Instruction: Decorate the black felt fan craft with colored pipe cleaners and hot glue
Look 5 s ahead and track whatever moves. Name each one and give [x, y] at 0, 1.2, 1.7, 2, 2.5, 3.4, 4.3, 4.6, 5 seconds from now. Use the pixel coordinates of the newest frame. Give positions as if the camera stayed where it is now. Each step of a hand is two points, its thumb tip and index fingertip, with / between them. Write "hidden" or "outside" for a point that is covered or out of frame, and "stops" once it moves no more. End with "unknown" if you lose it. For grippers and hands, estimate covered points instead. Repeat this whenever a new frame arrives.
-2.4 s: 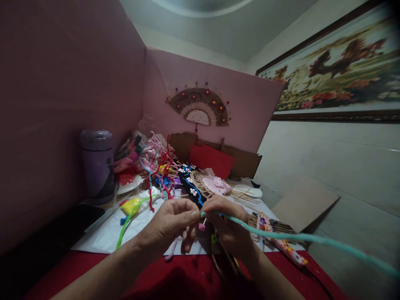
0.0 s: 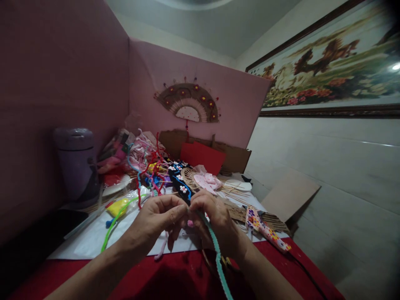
mint green pipe cleaner: [217, 253] [248, 248] [243, 249] [233, 242] [269, 234] [265, 214] [261, 211] [250, 200] [239, 191]
left hand: [190, 205]/[184, 219] [188, 203]/[184, 216] [188, 206]/[186, 214] [188, 206]/[185, 216] [191, 209]/[187, 222] [190, 212]/[187, 222] [188, 221]/[183, 231] [187, 208]/[184, 222] [188, 214]/[185, 223]
right hand: [194, 214]/[190, 216] [194, 212]/[187, 212] [192, 214]/[186, 212] [195, 209]/[190, 210] [198, 206]/[195, 208] [193, 210]/[192, 215] [192, 215]/[189, 222] [194, 210]/[191, 215] [194, 213]/[189, 214]

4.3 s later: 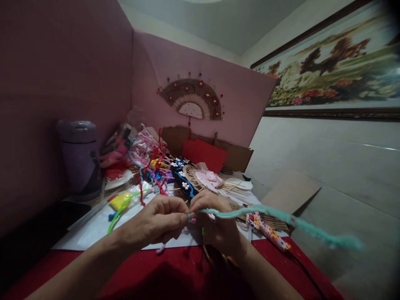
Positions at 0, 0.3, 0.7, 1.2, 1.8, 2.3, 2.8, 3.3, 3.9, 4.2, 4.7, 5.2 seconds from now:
mint green pipe cleaner: [266, 209] [255, 198] [244, 189] [257, 231] [220, 211] [255, 232] [248, 220] [224, 182] [226, 187] [219, 175] [217, 173] [216, 179]
left hand: [192, 217]/[187, 226] [191, 203]/[187, 217] [191, 210]/[188, 219] [191, 204]/[190, 217] [194, 211]/[187, 225] [188, 201]/[184, 212] [189, 203]/[185, 214] [194, 222]/[192, 232] [194, 214]/[188, 223] [193, 217]/[189, 226] [192, 209]/[194, 205] [190, 206]/[194, 210]
right hand: [195, 211]/[192, 218] [198, 206]/[194, 211] [197, 209]/[193, 210] [199, 204]/[196, 208] [198, 207]/[193, 213] [196, 211]/[191, 210] [194, 213]/[189, 213] [197, 209]/[196, 214] [201, 205]/[196, 211] [195, 205]/[195, 211] stops

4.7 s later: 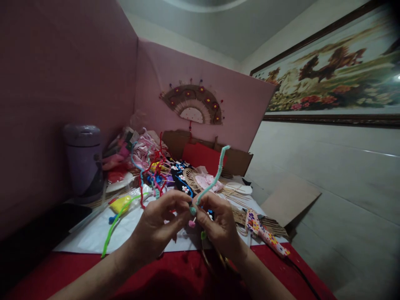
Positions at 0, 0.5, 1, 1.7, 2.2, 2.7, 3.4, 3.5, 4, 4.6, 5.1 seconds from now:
mint green pipe cleaner: [216, 178] [215, 184] [224, 205] [230, 218] [223, 206] [218, 209] [217, 194] [215, 193] [213, 190] [203, 235] [183, 246]
left hand: [192, 214]/[194, 209] [190, 211]/[194, 214] [183, 207]/[185, 215] [186, 203]/[185, 207] [189, 210]/[185, 216] [185, 206]/[190, 204] [185, 206]/[190, 206] [187, 207]/[192, 209] [193, 212]/[194, 215] [189, 202]/[185, 212] [183, 196]/[180, 203]
right hand: [194, 210]/[195, 215] [192, 209]/[192, 215] [191, 210]/[192, 214] [194, 211]/[195, 212] [192, 207]/[193, 212] [189, 211]/[188, 216] [194, 208]/[193, 215] [194, 208]/[195, 217] [196, 210]/[197, 216] [190, 217]/[189, 217] [191, 213]/[181, 210]

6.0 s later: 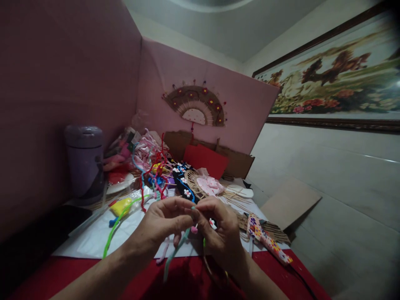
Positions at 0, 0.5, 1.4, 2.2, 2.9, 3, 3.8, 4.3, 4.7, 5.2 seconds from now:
mint green pipe cleaner: [176, 247] [191, 211] [190, 209] [194, 210] [190, 197] [199, 188] [199, 179] [192, 170] outside outside
gold-handled scissors: [214, 265] [214, 265] [214, 265] [214, 265] [214, 265] [214, 265] [217, 255] [229, 257] [237, 262] [271, 281]
red pipe cleaner: hidden hidden hidden hidden hidden hidden hidden outside outside [190, 242]
left hand: [197, 217]/[196, 211] [194, 213]/[194, 217] [192, 211]/[191, 221] [196, 214]/[195, 224] [190, 217]/[196, 218] [193, 213]/[195, 225] [180, 198]/[177, 194] [176, 192]/[173, 190] [208, 294]/outside [180, 279]/[195, 288]
right hand: [196, 213]/[195, 215] [193, 214]/[192, 216] [206, 214]/[197, 209] [200, 213]/[194, 216] [204, 219]/[201, 211] [195, 227]/[189, 220] [229, 269]/[228, 266] [242, 280]/[234, 253] [244, 285]/[238, 264] outside/[262, 271]

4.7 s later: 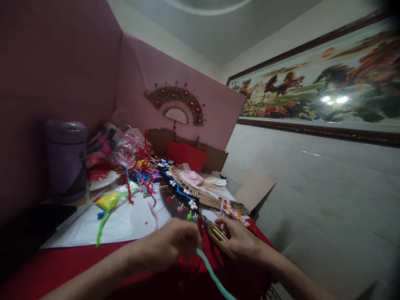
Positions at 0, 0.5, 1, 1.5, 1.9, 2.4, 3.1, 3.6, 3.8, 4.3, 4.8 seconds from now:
mint green pipe cleaner: [211, 273] [194, 273] [166, 237] [163, 201] [150, 177] [172, 164] [168, 162] [166, 168] [165, 170] [162, 176] [162, 176]
gold-handled scissors: [212, 229] [233, 234] [244, 237] [218, 209] [204, 213] [184, 191] [172, 182] [168, 179] [168, 175] [220, 191] [213, 207]
red pipe cleaner: [198, 262] [176, 224] [149, 228] [146, 221] stops
left hand: [192, 248]/[197, 250] [170, 249]/[182, 253] [143, 224]/[151, 233] [148, 188]/[143, 190] [133, 178]/[132, 178] [153, 177]/[152, 173] [152, 175]/[148, 173] unknown
right hand: [217, 244]/[214, 232] [239, 251]/[230, 232] [248, 254]/[237, 232] [211, 227]/[210, 207] [204, 242]/[203, 215] [182, 213]/[188, 192] [164, 203]/[173, 186] [159, 198]/[169, 187] [161, 192]/[171, 183] [219, 190]/[219, 190] [218, 212]/[214, 212]

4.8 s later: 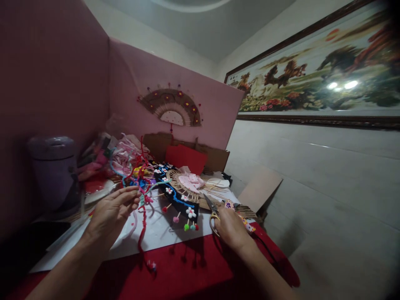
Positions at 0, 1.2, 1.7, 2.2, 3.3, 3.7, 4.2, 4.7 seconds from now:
mint green pipe cleaner: [157, 184] [154, 186] [139, 171] hidden hidden hidden hidden hidden
gold-handled scissors: [214, 213] [204, 225] stops
small mint pipe cleaner ball: [140, 193] [128, 197] [123, 193] [150, 197] [156, 209] [155, 211] [153, 206] [154, 209]
left hand: [137, 194]/[137, 189] [125, 195]/[123, 190] [126, 193]/[123, 188] [151, 199]/[150, 198] [159, 209]/[161, 204] [157, 213]/[155, 209] [156, 207]/[154, 203] [158, 206]/[152, 218]
right hand: [219, 218]/[215, 218] [166, 183]/[166, 180] [154, 171]/[153, 174] [158, 201]/[154, 202] [156, 208]/[162, 214] [155, 212]/[160, 215] [153, 207]/[159, 212] [158, 212]/[150, 209]

